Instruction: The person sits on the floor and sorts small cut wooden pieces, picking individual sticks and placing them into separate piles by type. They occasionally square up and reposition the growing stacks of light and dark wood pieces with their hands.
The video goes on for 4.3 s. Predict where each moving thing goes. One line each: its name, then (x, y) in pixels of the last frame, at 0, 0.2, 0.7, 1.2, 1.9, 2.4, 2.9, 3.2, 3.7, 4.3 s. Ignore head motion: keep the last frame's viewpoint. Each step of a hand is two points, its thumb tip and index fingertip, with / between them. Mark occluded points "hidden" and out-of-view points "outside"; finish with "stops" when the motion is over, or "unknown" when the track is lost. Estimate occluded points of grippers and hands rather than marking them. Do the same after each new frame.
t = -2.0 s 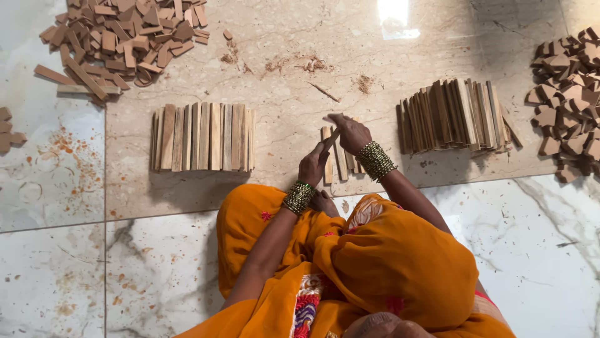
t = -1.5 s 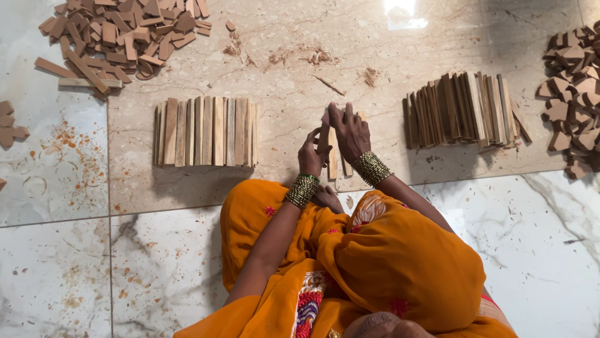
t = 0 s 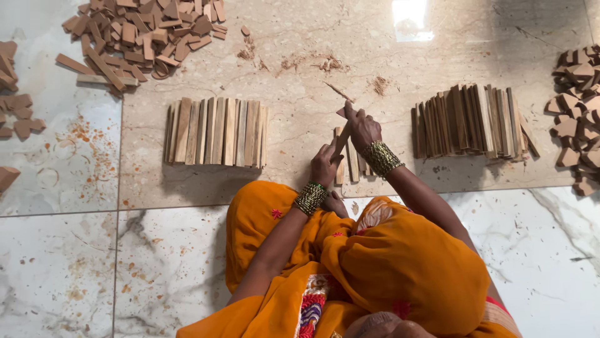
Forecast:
light wooden stick: (342, 139) (337, 144) (343, 149) (318, 133) (327, 141) (333, 140) (338, 138) (297, 126) (177, 116) (189, 119)
small brown sandpaper piece: (345, 111) (336, 128) (346, 128) (345, 136) (326, 121) (334, 121) (348, 122) (355, 115) (355, 123) (357, 126)
left hand: (341, 157)/(335, 141) (342, 155)/(336, 147) (343, 159)/(338, 145) (311, 130)/(311, 120) (335, 137)/(331, 131) (339, 144)/(334, 128) (342, 143)/(339, 130) (304, 123)/(291, 116) (187, 111)/(172, 101) (191, 111)/(177, 95)
right hand: (347, 127)/(347, 102) (341, 132)/(338, 110) (346, 133)/(341, 128) (348, 145)/(341, 135) (339, 129)/(330, 109) (345, 131)/(335, 114) (351, 132)/(340, 120) (360, 124)/(356, 112) (361, 128)/(356, 119) (364, 133)/(357, 123)

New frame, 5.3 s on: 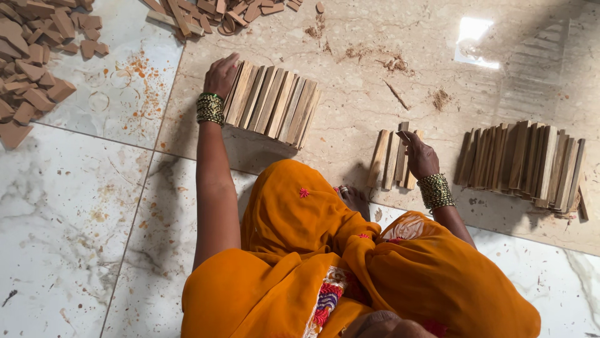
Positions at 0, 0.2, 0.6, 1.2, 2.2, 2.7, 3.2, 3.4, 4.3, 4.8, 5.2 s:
light wooden stick: (378, 159) (378, 159) (378, 159) (378, 145) (366, 150) (380, 154) (384, 152) (374, 152) (375, 153) (355, 143) (353, 139)
small brown sandpaper piece: (404, 136) (403, 138) (411, 143) (378, 148) (388, 121) (383, 125) (384, 125) (375, 130) (376, 129) (361, 153) (349, 158)
left hand: (240, 60)/(243, 47) (254, 64)/(254, 50) (275, 63)/(269, 41) (360, 140)/(363, 135) (369, 147)/(370, 147) (377, 158)/(378, 140) (377, 160)/(382, 140) (370, 161)/(371, 145) (376, 149)/(375, 157) (337, 125)/(352, 130) (339, 128)/(354, 120)
right hand: (408, 143)/(404, 131) (407, 148)/(404, 134) (400, 148)/(408, 135) (369, 154)/(379, 143) (379, 127)/(386, 112) (382, 118)/(384, 111) (388, 120)/(381, 122) (384, 123)/(383, 117) (373, 140)/(376, 120) (358, 155)/(366, 133) (340, 165)/(346, 140)

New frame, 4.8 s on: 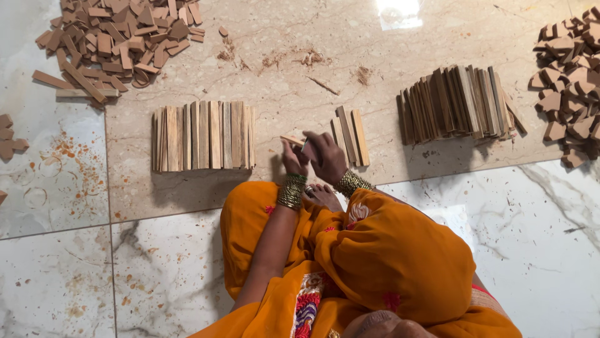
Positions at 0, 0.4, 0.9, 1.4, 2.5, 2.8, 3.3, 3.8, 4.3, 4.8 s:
light wooden stick: (298, 144) (294, 141) (315, 162) (328, 145) (323, 146) (316, 154) (332, 142) (326, 141) (330, 135) (262, 110)
small brown sandpaper piece: (310, 150) (300, 159) (310, 124) (324, 118) (315, 132) (314, 137) (336, 107) (325, 108) (326, 107) (340, 132)
left hand: (281, 132)/(298, 131) (284, 134)/(296, 122) (310, 139)/(319, 133) (332, 152)/(327, 136) (326, 153)/(324, 138) (322, 153)/(317, 143) (333, 156)/(332, 153) (329, 152)/(319, 143) (333, 149)/(327, 143) (270, 132)/(250, 118)
right hand: (309, 152)/(307, 131) (295, 169)/(291, 144) (309, 128)/(309, 111) (322, 115)/(322, 106) (313, 120)/(310, 134) (310, 139)/(317, 134) (330, 112)/(329, 100) (321, 103)/(320, 98) (336, 97)/(318, 110) (332, 131)/(342, 125)

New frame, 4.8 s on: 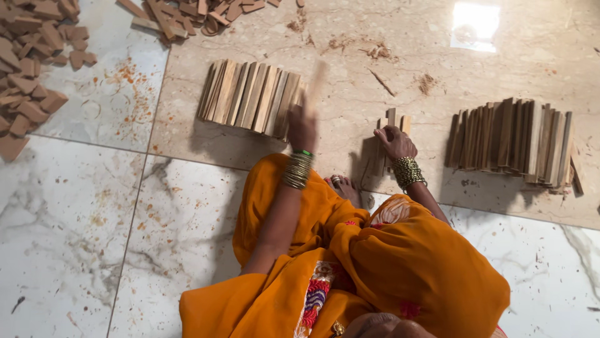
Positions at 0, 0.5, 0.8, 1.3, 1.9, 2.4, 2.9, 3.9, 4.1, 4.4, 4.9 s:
light wooden stick: (314, 89) (227, 85) (225, 85) (230, 89) stops
small brown sandpaper piece: (382, 134) (384, 136) (383, 137) (384, 137) (390, 135) (393, 135) (394, 136) (397, 135) (399, 137) (402, 136) (406, 137)
left hand: (315, 113)/(300, 94) (233, 97)/(221, 78) (231, 94)/(230, 78) (201, 96)/(191, 80) (181, 112)/(177, 117) (187, 116)/(186, 117) (193, 116)/(191, 117) (220, 118)/(215, 115) (224, 118)/(219, 114) (232, 119)/(226, 114) (280, 148)/(285, 137)
right hand: (376, 130)/(386, 128) (377, 134)/(387, 131) (377, 135)/(387, 130) (375, 140)/(392, 127) (380, 144)/(405, 123) (382, 144)/(407, 126) (382, 145)/(407, 126) (386, 143)/(411, 125) (388, 144)/(414, 126) (390, 143)/(415, 126) (394, 145)/(418, 128)

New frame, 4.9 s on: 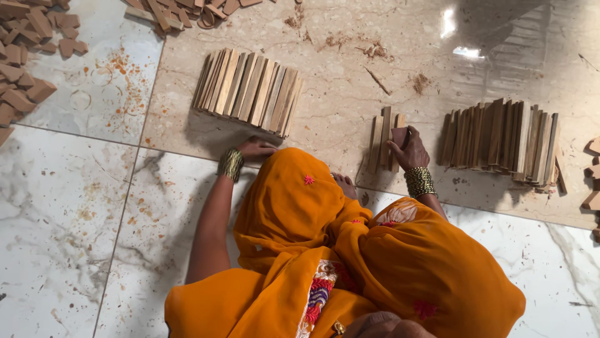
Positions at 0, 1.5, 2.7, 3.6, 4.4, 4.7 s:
left hand: (275, 144)/(281, 133) (295, 150)/(308, 144) (190, 100)/(183, 98) (275, 145)/(277, 139) (290, 135)/(288, 132) (291, 137)/(291, 132)
right hand: (388, 144)/(412, 127) (387, 147)/(410, 130) (389, 147)/(412, 131) (385, 141)/(409, 124) (386, 143)/(410, 125) (389, 136)/(398, 116)

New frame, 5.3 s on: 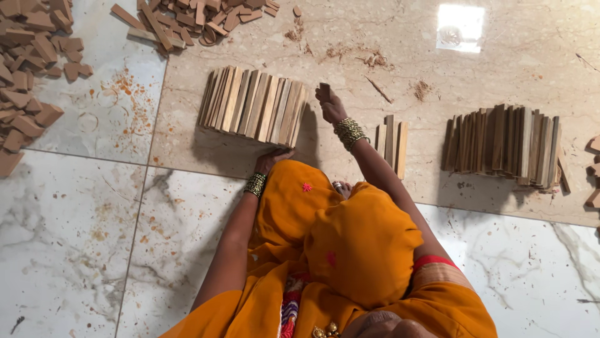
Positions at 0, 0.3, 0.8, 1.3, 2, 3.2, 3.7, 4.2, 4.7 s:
small brown sandpaper piece: (324, 92) (312, 92) (310, 92) (312, 82) (315, 85) (370, 124) (372, 124) (369, 124) (393, 143)
left hand: (290, 156)/(303, 144) (291, 156)/(301, 142) (291, 155)/(302, 141) (294, 158)/(303, 140) (294, 153)/(303, 139) (318, 138)/(323, 105) unknown
right hand: (315, 100)/(311, 68) (309, 102)/(303, 67) (307, 102)/(298, 65) (310, 92)/(298, 61) (311, 97)/(303, 60) (357, 125)/(358, 105) (362, 131)/(361, 111) (362, 132)/(361, 112) (383, 143)/(397, 132)

